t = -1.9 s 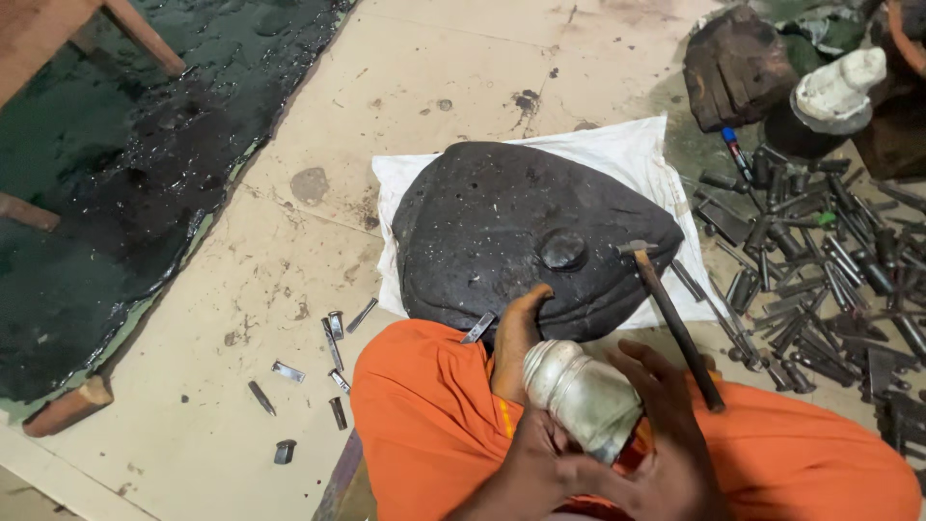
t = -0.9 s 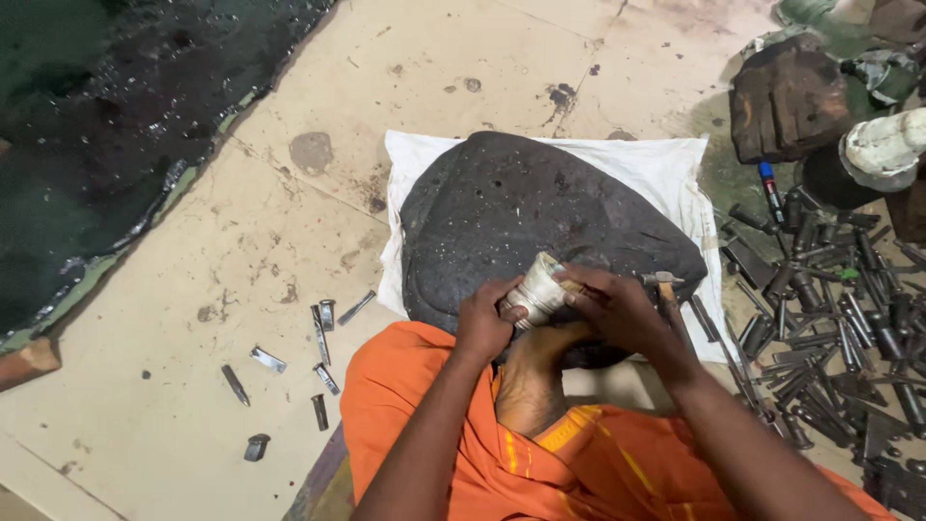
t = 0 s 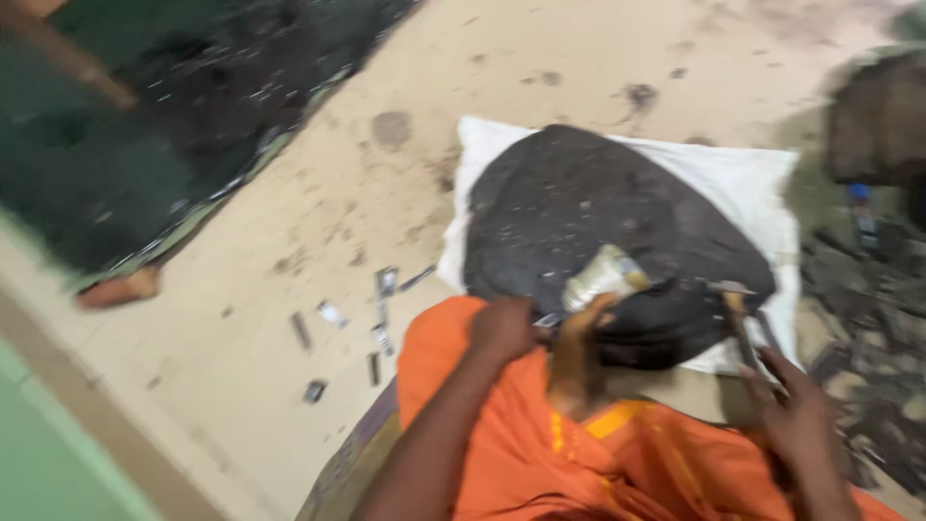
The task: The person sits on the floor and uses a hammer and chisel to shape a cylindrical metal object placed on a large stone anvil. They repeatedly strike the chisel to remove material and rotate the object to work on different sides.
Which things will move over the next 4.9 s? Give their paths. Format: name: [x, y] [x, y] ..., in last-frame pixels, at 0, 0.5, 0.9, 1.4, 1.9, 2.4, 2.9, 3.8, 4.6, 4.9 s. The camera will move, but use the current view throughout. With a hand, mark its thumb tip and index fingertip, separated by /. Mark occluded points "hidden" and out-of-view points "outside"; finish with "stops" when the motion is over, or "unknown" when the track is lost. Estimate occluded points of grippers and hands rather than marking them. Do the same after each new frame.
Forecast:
wooden-handled hammer: [744, 336] [742, 341] [738, 339] [759, 362] [684, 282] [599, 231] [583, 197] [555, 226] [554, 226] [558, 219]
small dark round chisel: [373, 369] [373, 369] [373, 369] [384, 350] [578, 233] [606, 252] stops
wide flat steel chisel: [547, 320] hidden hidden hidden [356, 383] stops
left hand: [542, 334]/[529, 320] [442, 275]/[443, 260] [353, 364]/[351, 357] [388, 345]/[379, 336] [594, 239]/[593, 233] [620, 256]/[618, 246] [622, 258]/[620, 245] [622, 267]/[620, 251] stops
right hand: [748, 373]/[762, 345] [749, 370]/[756, 362] [751, 373]/[767, 359] [769, 353]/[763, 357] [756, 331]/[762, 307] [735, 282]/[739, 248] [729, 232]/[733, 205] [719, 318]/[720, 287] [726, 330]/[728, 296] [731, 329]/[743, 288]

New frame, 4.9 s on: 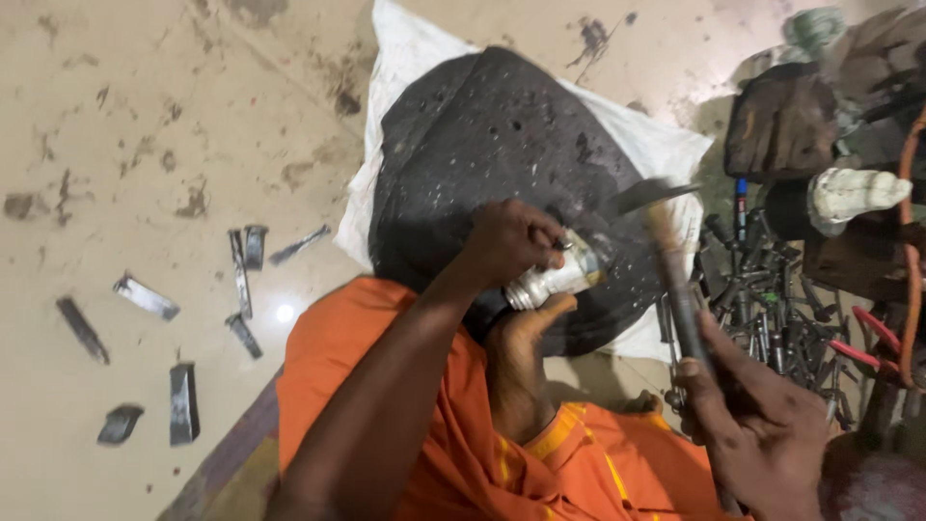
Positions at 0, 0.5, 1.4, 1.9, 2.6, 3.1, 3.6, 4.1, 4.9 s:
wooden-handled hammer: [684, 311] [676, 335] [634, 348] [690, 369] [598, 220] [576, 206] [686, 281] [688, 257] [689, 291]
small dark round chisel: [557, 243] [557, 246] [565, 259] [535, 215] [501, 282] [451, 228] [531, 211] [541, 222] [552, 230]
left hand: [560, 259]/[560, 236] [560, 264]/[561, 244] [566, 274]/[570, 259] [555, 226]/[549, 211] [510, 289]/[502, 274] [470, 227]/[457, 214] [533, 222]/[538, 216] [542, 232]/[547, 222] [551, 242]/[555, 226]
right hand: [698, 367]/[711, 320] [686, 388]/[706, 342] [639, 418]/[657, 373] [673, 434]/[704, 397] [567, 261]/[602, 236] [558, 248]/[590, 225] [677, 308]/[682, 275] [693, 290]/[700, 245] [691, 337]/[705, 291]

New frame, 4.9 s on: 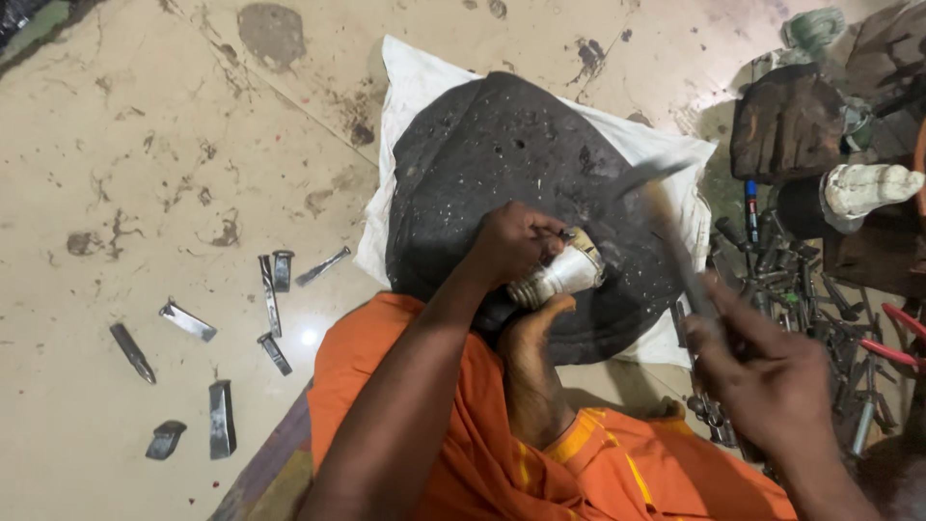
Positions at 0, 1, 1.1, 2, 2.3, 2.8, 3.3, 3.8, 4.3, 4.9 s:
silver ridged cylindrical metal piece: [560, 271] [560, 271] [560, 271] [560, 271] [560, 271] [560, 271] [574, 270] [592, 285] stops
wooden-handled hammer: [692, 282] [688, 333] [709, 321] [659, 362] [677, 363] [654, 297] [618, 232] [682, 291] [719, 286] [696, 328]
small dark round chisel: [558, 234] [570, 246] [567, 247] [586, 261] [585, 267] [541, 215] [530, 227] [562, 232] [568, 243] [573, 252]
left hand: [558, 246]/[561, 231] [567, 254]/[567, 238] [564, 251]/[571, 238] [575, 275]/[587, 259] [582, 276]/[589, 261] [545, 221]/[544, 213] [540, 223]/[535, 223] [562, 242]/[550, 246] [567, 248]/[569, 236] [568, 255]/[576, 248]
right hand: [697, 326]/[708, 282] [685, 375]/[703, 336] [706, 369]/[730, 329] [658, 414]/[679, 376] [669, 410]/[697, 375] [616, 321]/[630, 315] [585, 272]/[619, 272] [671, 320]/[691, 281] [720, 319]/[733, 274] [695, 356]/[700, 310]

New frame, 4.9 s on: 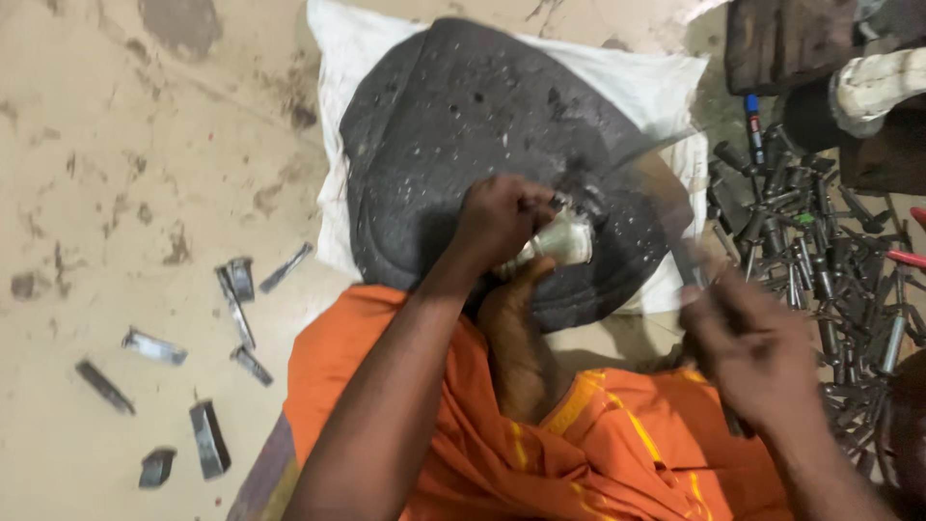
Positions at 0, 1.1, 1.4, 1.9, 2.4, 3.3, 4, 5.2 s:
silver ridged cylindrical metal piece: [557, 242] [557, 242] [557, 242] [557, 242] [541, 219] [547, 228] stops
wooden-handled hammer: [687, 268] [643, 313] [653, 328] [660, 278] [598, 165] [699, 203] [722, 180] [653, 287]
small dark round chisel: [550, 203] [558, 217] [569, 227] [516, 177] [499, 175] [529, 178] [537, 183] [555, 200]
left hand: [545, 208]/[553, 198] [561, 238]/[564, 219] [560, 240]/[570, 225] [520, 180]/[516, 172] [503, 181]/[500, 175] [530, 187]/[524, 172] [544, 190]/[538, 176] [552, 210]/[554, 199]
right hand: [689, 299]/[691, 247] [644, 363]/[658, 312] [648, 368]/[666, 320] [622, 297]/[635, 289] [564, 213]/[605, 196] [702, 228]/[712, 175] [708, 203]/[708, 154] [664, 319]/[672, 276]

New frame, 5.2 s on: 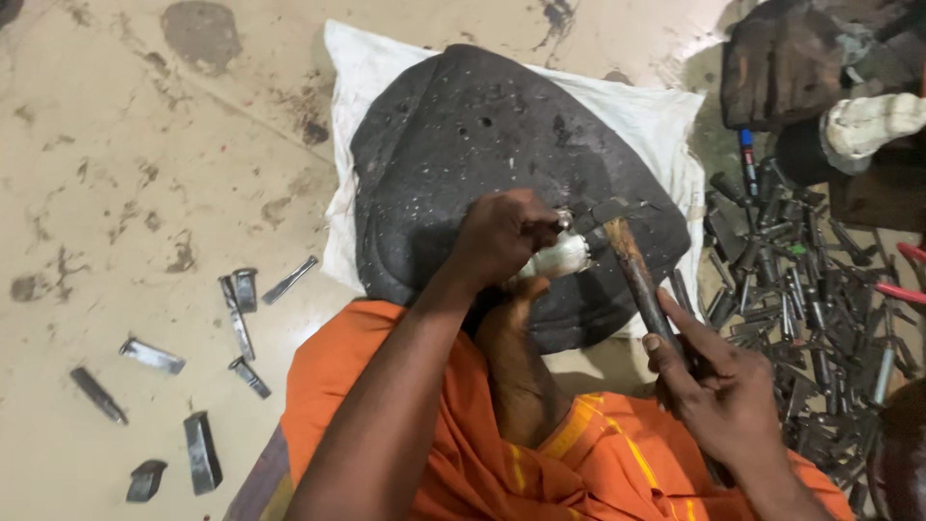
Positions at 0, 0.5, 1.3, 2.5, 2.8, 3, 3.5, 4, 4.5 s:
wooden-handled hammer: [651, 311] [643, 327] [660, 342] [598, 200] [658, 271] [687, 261] [714, 227] [699, 275] [673, 318]
small dark round chisel: [557, 223] [556, 233] [569, 249] [500, 189] [535, 201] [547, 211] [548, 214] [555, 226] [560, 237]
left hand: [553, 232]/[556, 221] [562, 239]/[559, 229] [567, 262]/[560, 250] [507, 194]/[506, 190] [538, 210]/[535, 207] [544, 220]/[545, 210] [543, 219]/[541, 209] [558, 231]/[551, 219] [561, 247]/[567, 230]
right hand: [662, 343]/[669, 300] [649, 362]/[664, 318] [645, 377]/[671, 330] [569, 227]/[591, 216] [640, 286]/[661, 236] [687, 283]/[696, 226] [693, 263]/[704, 221] [684, 306]/[697, 261] [658, 342]/[677, 291]

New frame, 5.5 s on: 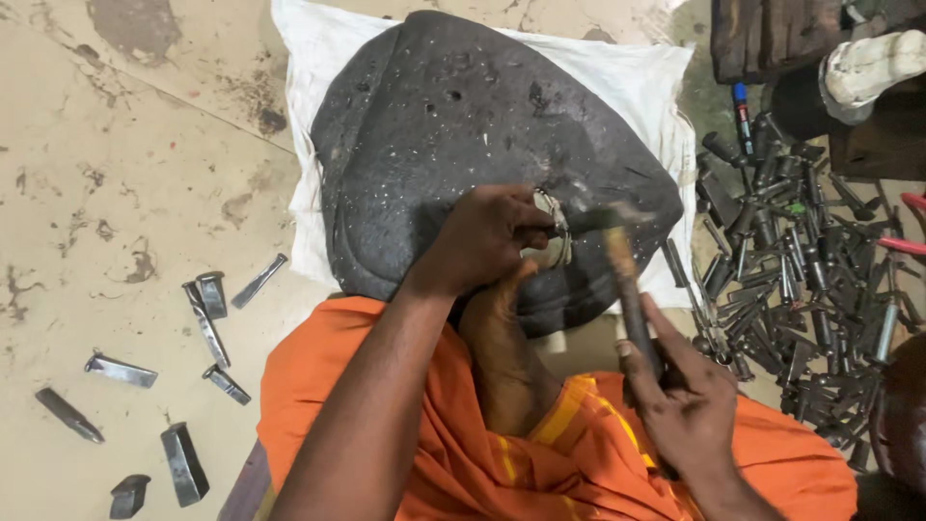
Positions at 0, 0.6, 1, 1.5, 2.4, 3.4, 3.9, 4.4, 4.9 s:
silver ridged cylindrical metal piece: [547, 239] [547, 239] [547, 239] [514, 233] [537, 237] stops
wooden-handled hammer: [635, 318] [674, 322] [583, 245] [557, 175] [676, 186] [662, 256] [686, 276] [682, 293] [669, 318]
small dark round chisel: [550, 230] [520, 193] [500, 168] [480, 159] [518, 184] [528, 200] [533, 209] [539, 218] [539, 233]
left hand: [545, 243]/[556, 225] [503, 188]/[507, 180] [501, 178]/[490, 163] [486, 169]/[476, 169] [518, 195]/[513, 180] [532, 213]/[536, 194] [537, 225]/[543, 203] [539, 230]/[543, 211] [546, 242]/[556, 222]
right hand: [631, 349]/[655, 300] [639, 341]/[664, 313] [549, 263]/[575, 249] [538, 219]/[575, 197] [674, 197]/[666, 153] [653, 295]/[661, 238] [663, 312]/[670, 263] [659, 330]/[676, 278] [650, 347]/[674, 300]

